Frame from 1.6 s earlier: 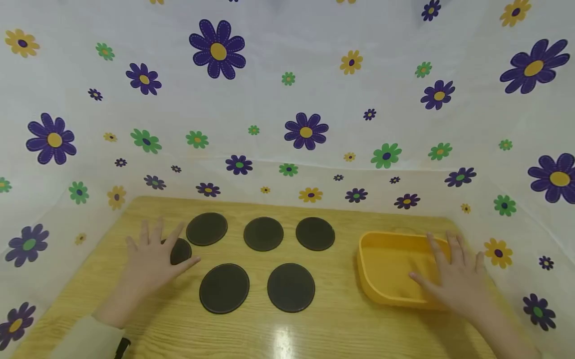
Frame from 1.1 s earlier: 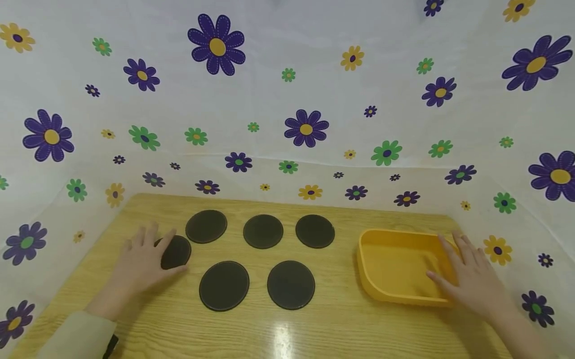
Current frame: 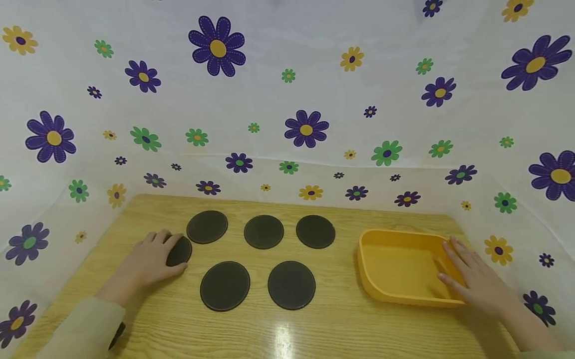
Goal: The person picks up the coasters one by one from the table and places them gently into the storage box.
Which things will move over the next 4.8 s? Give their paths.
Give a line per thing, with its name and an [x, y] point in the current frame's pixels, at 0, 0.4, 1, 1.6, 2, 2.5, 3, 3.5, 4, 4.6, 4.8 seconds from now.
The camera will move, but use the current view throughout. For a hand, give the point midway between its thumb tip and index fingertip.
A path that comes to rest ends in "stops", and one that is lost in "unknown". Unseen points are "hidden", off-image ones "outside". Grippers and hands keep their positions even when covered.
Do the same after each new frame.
black round coaster: [171, 252] [169, 252] [183, 244] [219, 240] [248, 237] [285, 240] [325, 246] [369, 255] [395, 266] stops
left hand: [191, 246] [189, 246] [201, 240] [236, 236] [264, 236] [301, 241] [339, 245] [380, 258] [404, 268] stops

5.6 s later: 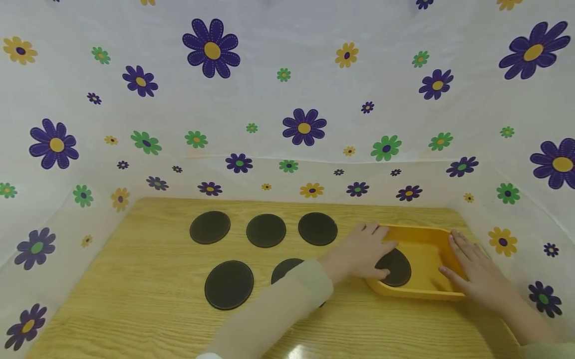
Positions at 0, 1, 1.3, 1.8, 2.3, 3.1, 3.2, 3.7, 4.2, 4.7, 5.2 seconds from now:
black round coaster: [318, 229] [318, 229] [318, 229] [318, 229] [317, 232] [325, 227] [330, 226] [363, 231] [388, 243] [398, 253] [392, 260]
left hand: [391, 256] [333, 228] [329, 229] [329, 230] [328, 232] [335, 228] [339, 229] [369, 237] [394, 249] [405, 259] [398, 263]

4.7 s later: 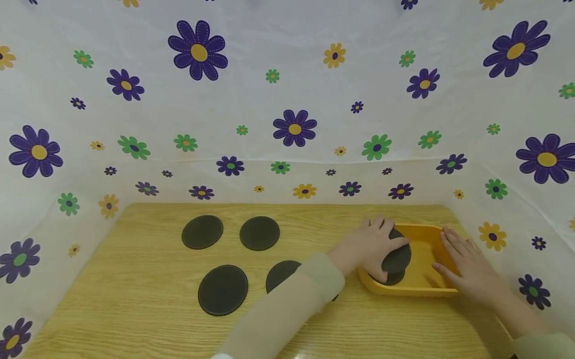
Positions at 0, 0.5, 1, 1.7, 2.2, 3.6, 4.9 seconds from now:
black round coaster: [391, 251] [385, 259] stops
black round coaster: [289, 284] [289, 284] [289, 284] [289, 284] [289, 284] [290, 285] [304, 273]
left hand: [398, 257] [391, 261] [390, 257] [367, 255] [336, 264] [307, 286] [318, 276]

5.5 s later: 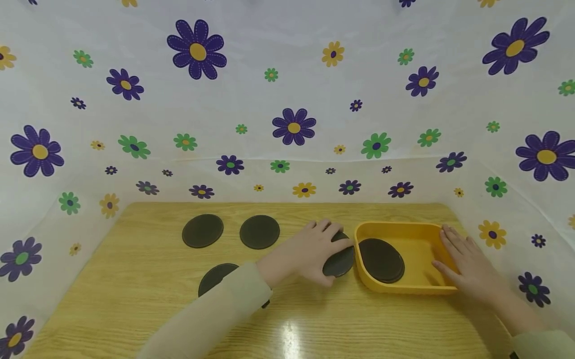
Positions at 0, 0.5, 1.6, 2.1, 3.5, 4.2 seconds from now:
black round coaster: [333, 254] [356, 244] [390, 251] [383, 257] stops
left hand: [344, 257] [366, 249] [400, 257] [394, 260] [365, 259] [309, 256]

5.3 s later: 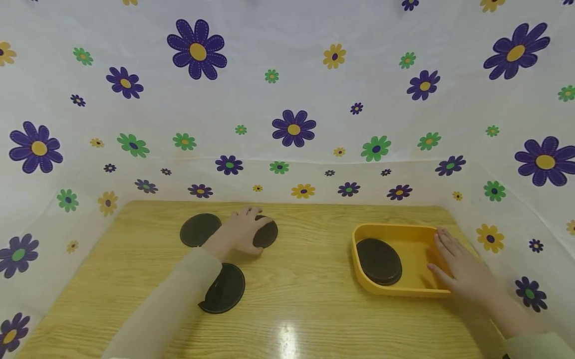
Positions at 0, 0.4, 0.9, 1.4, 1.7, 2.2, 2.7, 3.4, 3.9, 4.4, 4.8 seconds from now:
black round coaster: [258, 232] [258, 232] [258, 232] [268, 235] [282, 236] [318, 238] [353, 248] [383, 253] [388, 255] [381, 261] [380, 261]
left hand: [270, 233] [270, 232] [271, 233] [280, 237] [295, 239] [327, 243] [360, 253] [390, 260] [393, 260] [390, 261] [387, 258]

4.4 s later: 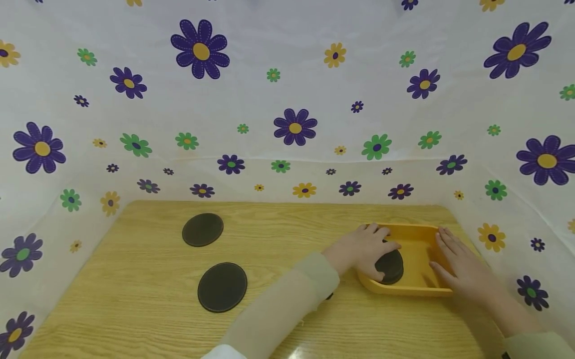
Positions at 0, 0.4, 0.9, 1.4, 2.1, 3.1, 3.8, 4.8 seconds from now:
left hand: [392, 259] [388, 257] [381, 253] [362, 250] [329, 271] [286, 293] [256, 291] [243, 286]

